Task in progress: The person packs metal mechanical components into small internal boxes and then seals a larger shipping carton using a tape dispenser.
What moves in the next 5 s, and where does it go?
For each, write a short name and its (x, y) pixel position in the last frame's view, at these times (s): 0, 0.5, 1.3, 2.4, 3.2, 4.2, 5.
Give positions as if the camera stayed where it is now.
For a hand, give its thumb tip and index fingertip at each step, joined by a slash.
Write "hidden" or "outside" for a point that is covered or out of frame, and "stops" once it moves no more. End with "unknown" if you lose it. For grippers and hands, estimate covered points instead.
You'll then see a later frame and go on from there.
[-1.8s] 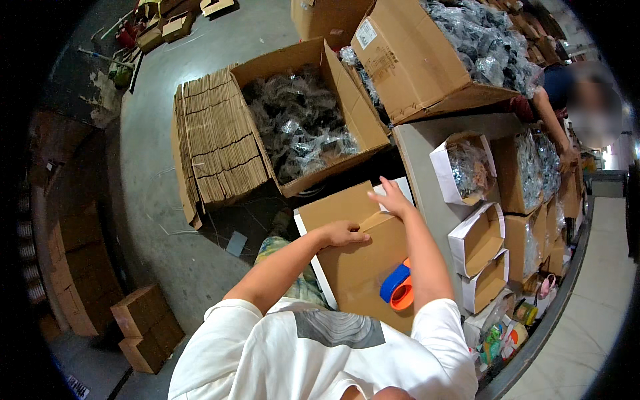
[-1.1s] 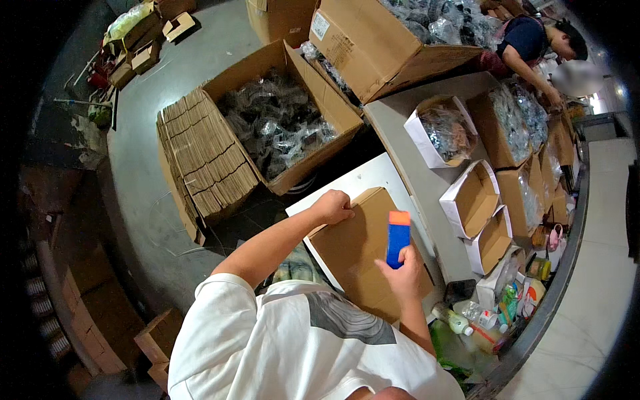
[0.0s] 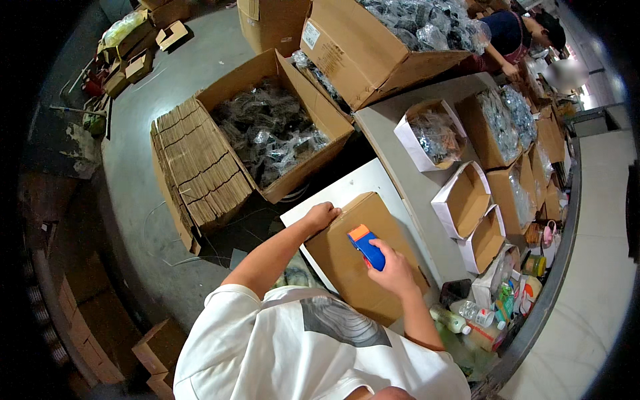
brown cardboard carton: (365, 258) (362, 261) (358, 274) (338, 253) (339, 256) (325, 263) (322, 253)
blue and orange tape dispenser: (367, 247) (373, 260) (394, 293) (394, 293) (394, 293) (390, 320) (408, 329)
left hand: (340, 211)/(330, 214) (346, 221)/(338, 210) (409, 268)/(411, 263) (379, 256)/(379, 256) (377, 270)/(381, 275) (369, 288)/(365, 280) (345, 306)/(346, 289)
right hand: (374, 266)/(376, 242) (380, 280)/(376, 256) (410, 294)/(413, 291) (366, 291)/(375, 289) (386, 292)/(372, 297) (391, 327)/(392, 324) (401, 331)/(403, 332)

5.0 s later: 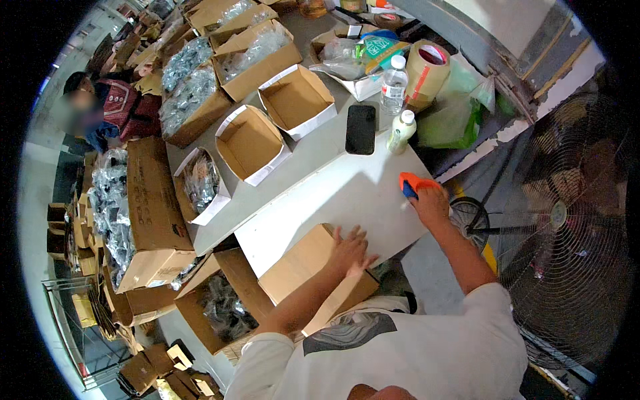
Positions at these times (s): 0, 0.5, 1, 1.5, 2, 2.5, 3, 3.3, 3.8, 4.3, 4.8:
brown cardboard carton: (318, 280) (310, 268) (406, 316) outside outside outside hidden hidden hidden hidden hidden
bundle of flat cardboard blanks: hidden hidden hidden hidden hidden hidden (299, 384) (291, 374) (289, 370) (296, 379) outside
left hand: (370, 266)/(357, 258) (254, 249)/(266, 245) (375, 293)/(384, 289) (442, 395)/(449, 385) (425, 377)/(432, 365) (419, 379)/(425, 370) (312, 363)/(305, 358) (315, 378)/(312, 375) (311, 363)/(308, 359) (318, 380)/(318, 378) outside
right hand: (413, 199)/(416, 195) (365, 265)/(353, 261) (428, 356)/(438, 348) outside outside (415, 386)/(412, 380) (443, 369)/(444, 365) (404, 361)/(407, 357) (400, 361)/(405, 356) (396, 357)/(398, 354) (345, 373)/(354, 369)

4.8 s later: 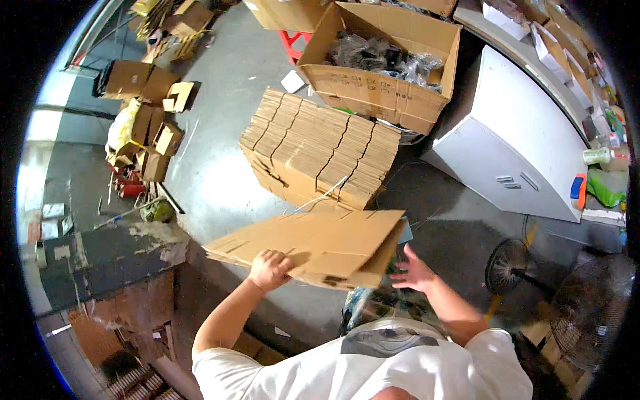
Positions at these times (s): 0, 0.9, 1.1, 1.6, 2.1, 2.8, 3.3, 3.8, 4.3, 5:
bundle of flat cardboard blanks: (310, 245) (381, 179) (396, 85) (346, 110) (348, 113) (339, 110) (428, 166) (462, 204) (573, 103) (510, 147)
left hand: (288, 277)/(289, 265) (326, 391)/(290, 375) outside (242, 151)/(229, 129) (237, 158)/(229, 130) (253, 176)/(245, 149) (392, 256)/(370, 219) (463, 294)/(461, 291) (563, 193)/(589, 183) (524, 153)/(537, 126)
right hand: (407, 246)/(400, 255) (577, 185)/(566, 149) (558, 129)/(516, 99) (489, 86)/(463, 73) (515, 83)/(496, 85) (295, 130)/(334, 40) (467, 48)/(489, 38) (533, 178)/(524, 169) unknown

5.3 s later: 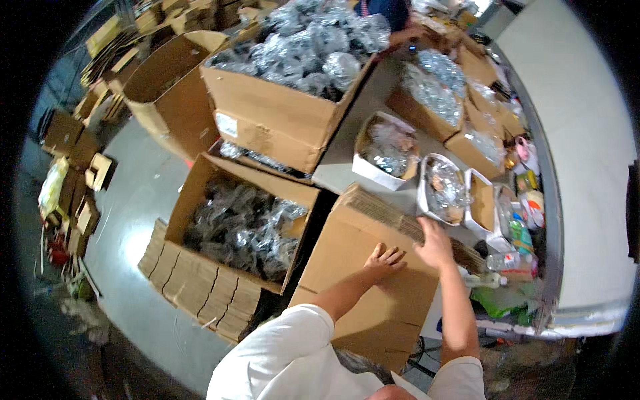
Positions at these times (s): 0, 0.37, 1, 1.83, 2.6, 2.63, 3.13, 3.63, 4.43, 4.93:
plastic-wrapped black metal part: hidden hidden (276, 238) (361, 256) (384, 263) (383, 264) (392, 266) (394, 271) stops
plastic-wrapped black metal part: hidden hidden hidden (382, 292) (393, 292) (392, 292) (402, 296) (398, 304) (392, 299) (393, 299)
left hand: (389, 281)/(402, 263) (276, 227)/(271, 224) (288, 256)/(278, 248) (347, 311)/(359, 297) (365, 303)/(367, 276) (366, 302)/(367, 274) (385, 283)/(388, 272) (383, 296)/(395, 285) (408, 314)/(407, 292) (384, 301)/(384, 288)
right hand: (417, 246)/(425, 220) (423, 225)/(438, 198) (361, 285)/(367, 276) (402, 269)/(372, 261) (403, 306)/(416, 291) (402, 305)/(414, 290) (400, 328)/(403, 314) (407, 323)/(409, 314) (414, 302)/(414, 304) (405, 317)/(402, 302)

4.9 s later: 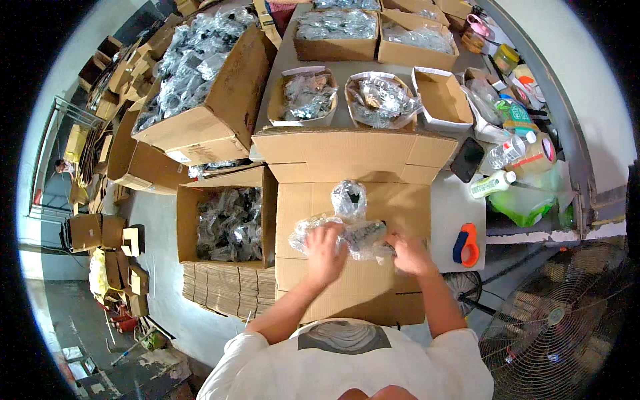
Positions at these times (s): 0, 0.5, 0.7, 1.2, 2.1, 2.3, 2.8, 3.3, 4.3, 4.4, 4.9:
plastic-wrapped black metal part: (339, 211) (341, 207) (341, 208) (337, 207) (337, 175) (327, 178) (342, 195) (338, 207) (332, 208) (334, 205) (321, 196)
plastic-wrapped black metal part: (366, 240) (354, 257) (369, 259) (359, 255) (340, 238) (343, 244) stops
small white cardboard box: (382, 101) (382, 101) (382, 101) (382, 101) (382, 101) (382, 101) (382, 101) (386, 107) (456, 164) (450, 202) (371, 217)
clear bags of hardware: (383, 100) (383, 100) (383, 100) (383, 100) (383, 100) (383, 100) (383, 100) (387, 106) (458, 159) (451, 195) (408, 209)
left hand: (347, 246)/(341, 231) (327, 227)/(334, 209) (328, 219)/(323, 201) (342, 252)/(346, 227) (336, 257)/(338, 235) (311, 206)/(296, 183) (337, 193)/(344, 176) (344, 210)/(347, 190) (336, 248)/(332, 214) (338, 246)/(332, 211) (342, 242)/(328, 209)
right hand: (392, 255)/(382, 240) (371, 271)/(363, 266) (356, 277)/(351, 267) (350, 245)/(354, 225) (323, 152)/(329, 141) (340, 152)/(341, 151) (420, 116)/(426, 126) (410, 136)/(410, 137) (497, 221)/(498, 194) (482, 254)/(486, 226) (350, 257)/(347, 238)

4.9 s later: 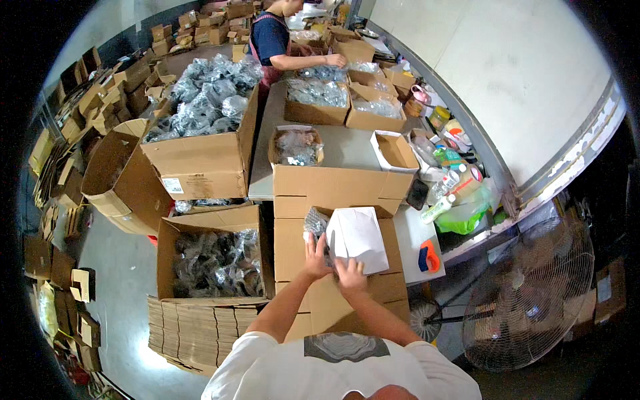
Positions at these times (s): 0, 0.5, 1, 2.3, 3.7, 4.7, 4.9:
blue and orange tape dispenser: (428, 257) (428, 257) (428, 257) (430, 263) (360, 264) stops
fold-up cardboard carton blank: (340, 255) (339, 256) (341, 258) (345, 239) (340, 262) (343, 248) (342, 244)
small white cardboard box: (357, 240) (383, 226) (382, 229) (351, 142) stops
clear bags of hardware: (390, 224) (362, 238) (362, 238) hidden hidden hidden hidden
left hand: (334, 264)/(323, 235) (344, 337)/(355, 328) (348, 290)/(343, 290) (341, 241)/(339, 229) (334, 207)/(329, 207) (346, 281)/(345, 245) (347, 275)/(342, 241)
right hand: (343, 275)/(341, 257) (386, 263)/(404, 242) (396, 264)/(408, 246) (417, 263)/(419, 260) (355, 283)/(368, 268) (360, 270)/(368, 254) (359, 272)/(367, 255)

